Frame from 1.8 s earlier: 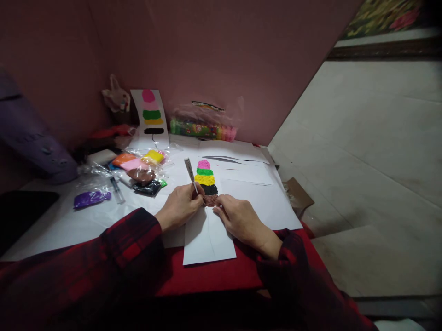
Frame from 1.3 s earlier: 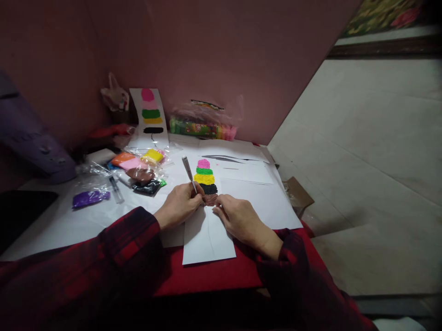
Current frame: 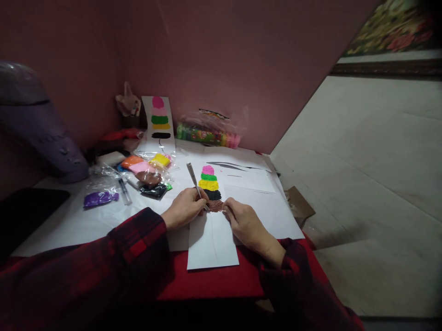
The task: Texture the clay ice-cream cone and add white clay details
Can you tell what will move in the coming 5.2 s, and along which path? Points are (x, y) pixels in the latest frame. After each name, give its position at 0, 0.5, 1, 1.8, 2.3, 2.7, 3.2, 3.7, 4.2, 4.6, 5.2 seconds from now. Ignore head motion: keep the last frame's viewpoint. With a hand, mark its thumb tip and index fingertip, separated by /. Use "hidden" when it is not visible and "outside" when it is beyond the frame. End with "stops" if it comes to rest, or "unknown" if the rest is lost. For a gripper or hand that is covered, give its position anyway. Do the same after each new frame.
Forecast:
grey pen-shaped sculpting tool: (195, 181) (191, 179) (175, 172) (191, 178) (193, 181) (192, 179) (193, 178) stops
left hand: (204, 201)/(207, 203) (201, 199)/(206, 199) (197, 182)/(198, 187) (206, 195)/(203, 203) (206, 198)/(205, 204) (203, 197)/(203, 203) (199, 195)/(200, 202) (202, 193)/(201, 201) (199, 193)/(199, 201) (199, 192)/(199, 201) (195, 190)/(196, 199)
right hand: (226, 209)/(226, 216) (228, 199)/(226, 206) (223, 177)/(224, 186) (220, 181)/(221, 189) (221, 180)/(221, 188) (220, 181)/(221, 189) (221, 182)/(221, 192) stops

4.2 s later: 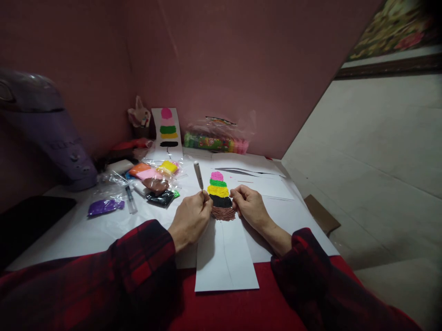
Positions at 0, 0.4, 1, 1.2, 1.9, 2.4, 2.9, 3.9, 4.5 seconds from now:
grey pen-shaped sculpting tool: (201, 182) (202, 182) (200, 180) (196, 178) (196, 179) (195, 178) (194, 181) (206, 203) (259, 178)
left hand: (209, 199)/(209, 208) (209, 198)/(209, 209) (204, 196)/(205, 206) (205, 197)/(206, 205) (205, 197)/(207, 206) (202, 195)/(204, 203) (214, 195)/(214, 202) (231, 210)/(232, 210) (220, 197)/(223, 190)
right hand: (231, 190)/(233, 200) (231, 190)/(233, 199) (231, 190)/(232, 199) (231, 191)/(232, 200) (230, 190)/(233, 201) (230, 190)/(232, 200) (231, 188)/(232, 198) (231, 207)/(219, 212) (234, 194)/(229, 200)

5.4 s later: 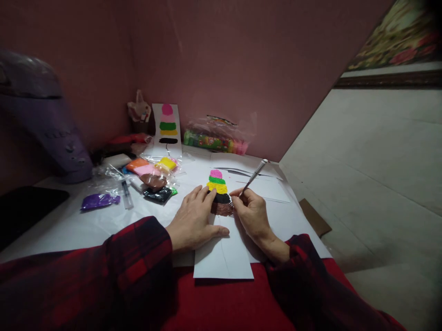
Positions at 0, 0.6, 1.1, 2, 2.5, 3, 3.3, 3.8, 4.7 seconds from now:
left hand: (229, 232)/(216, 190) (228, 231)/(218, 196) stops

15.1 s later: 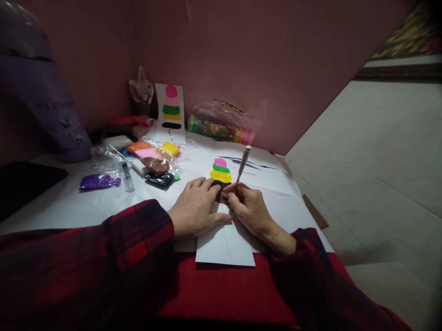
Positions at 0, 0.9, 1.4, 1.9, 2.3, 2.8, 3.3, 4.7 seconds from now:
grey pen-shaped sculpting tool: (241, 168) (198, 183) (211, 172) (268, 173) (271, 178) (265, 178) stops
left hand: (232, 219)/(221, 195) (231, 215)/(225, 194) (232, 217)/(222, 192) (232, 220)/(221, 190) (228, 215)/(219, 186) stops
right hand: (231, 193)/(224, 194) (225, 200)/(219, 201) (226, 195)/(223, 202) (235, 181)/(235, 191) (235, 182)/(236, 191) (231, 185)/(233, 188) stops

